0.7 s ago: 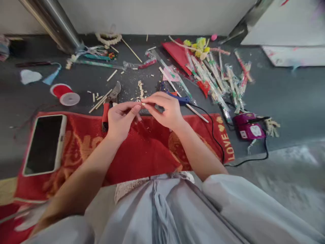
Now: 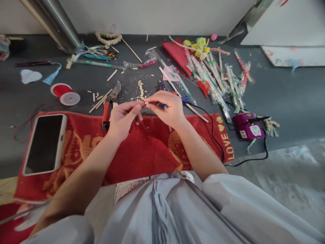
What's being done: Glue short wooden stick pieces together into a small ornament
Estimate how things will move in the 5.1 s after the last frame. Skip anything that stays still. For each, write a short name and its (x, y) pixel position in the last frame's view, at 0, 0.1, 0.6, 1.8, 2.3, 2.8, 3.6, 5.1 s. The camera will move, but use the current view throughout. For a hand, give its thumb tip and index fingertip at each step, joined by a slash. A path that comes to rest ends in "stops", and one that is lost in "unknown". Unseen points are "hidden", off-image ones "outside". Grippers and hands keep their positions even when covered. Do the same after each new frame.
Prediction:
small ornament of glued wooden stick pieces: (145, 103) (146, 102) (147, 101) (150, 102) (149, 104) (144, 106) (137, 102) (132, 100)
left hand: (143, 105)/(145, 104) (142, 104)/(144, 104) (133, 98)/(135, 105) (141, 107)/(141, 104) (135, 99)/(134, 113) (147, 108)/(145, 108) (137, 101)/(137, 103) (133, 103)/(133, 104)
right hand: (145, 104)/(143, 103) (145, 104)/(143, 103) (147, 102)/(145, 102) (149, 105)/(148, 102) (147, 108)/(148, 105) (146, 107)/(144, 108) (155, 96)/(152, 103) (159, 90)/(155, 90)

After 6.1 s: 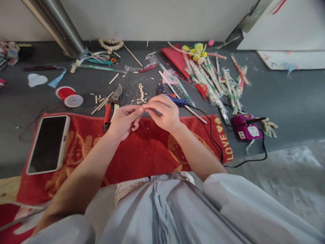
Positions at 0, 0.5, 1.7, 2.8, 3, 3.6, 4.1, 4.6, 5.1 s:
blue hot glue gun: (166, 96) (166, 96) (166, 99) (179, 78) (184, 76) (165, 88) (163, 91) stops
small ornament of glued wooden stick pieces: (143, 106) (143, 110) (141, 109) (143, 111) (142, 109) (132, 100) stops
left hand: (147, 108)/(145, 111) (146, 113)/(144, 115) (142, 110)/(140, 111) (146, 112)/(143, 114) (143, 111)/(141, 113) (132, 101)/(128, 106) (132, 100)/(124, 109) stops
right hand: (147, 109)/(143, 108) (144, 114)/(143, 112) (173, 95)/(166, 93) (178, 89)/(177, 86) (177, 84)/(177, 88) (166, 97)/(163, 106) (165, 101)/(164, 110) (166, 102)/(166, 111) (166, 102)/(167, 111)

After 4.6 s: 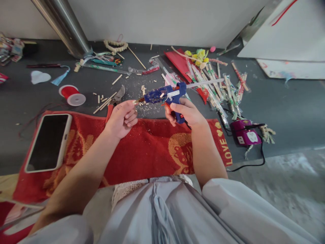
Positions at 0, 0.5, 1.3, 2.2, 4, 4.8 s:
blue hot glue gun: (168, 95) (170, 94) (170, 95) (171, 94) (174, 92) (172, 104)
left hand: (137, 103)/(128, 110) (137, 103)/(129, 110) (136, 103)/(130, 109) (137, 103)/(131, 109) (136, 102)/(136, 103) (136, 103)/(136, 104)
right hand: (169, 105)/(169, 113) (169, 105)/(170, 113) (171, 105)/(168, 113) (172, 104)/(170, 113) (169, 101)/(169, 99) (151, 103)/(150, 105)

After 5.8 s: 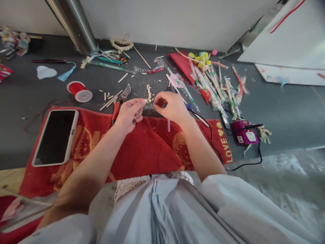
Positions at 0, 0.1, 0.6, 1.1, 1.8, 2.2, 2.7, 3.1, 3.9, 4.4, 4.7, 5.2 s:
small ornament of glued wooden stick pieces: (146, 101) (147, 101) (150, 105) stops
left hand: (146, 102)/(144, 105) (148, 103)/(145, 105) (152, 106)/(149, 107) (151, 106)/(149, 107) (152, 107)/(150, 108) (152, 106)/(150, 108) (153, 108)/(150, 111) (155, 111)/(149, 111) (150, 109)/(151, 105) stops

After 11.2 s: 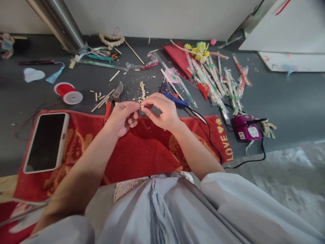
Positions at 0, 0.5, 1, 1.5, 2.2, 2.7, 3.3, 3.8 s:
small ornament of glued wooden stick pieces: (141, 106) (142, 106) (141, 107) (142, 107) (142, 107) (142, 106) (133, 99) (133, 99)
left hand: (141, 107)/(138, 110) (141, 109)/(138, 111) (141, 108)/(138, 111) (142, 109)/(139, 110) (141, 107)/(140, 110) (143, 109)/(140, 111) (134, 99)/(131, 101) (133, 100)/(132, 102)
right hand: (142, 108)/(141, 107) (144, 107)/(142, 108) (141, 110)/(141, 109) (142, 109)/(142, 108) (142, 109)/(141, 108) (143, 108)/(141, 108) (167, 93)/(164, 91) (169, 98)/(170, 93)

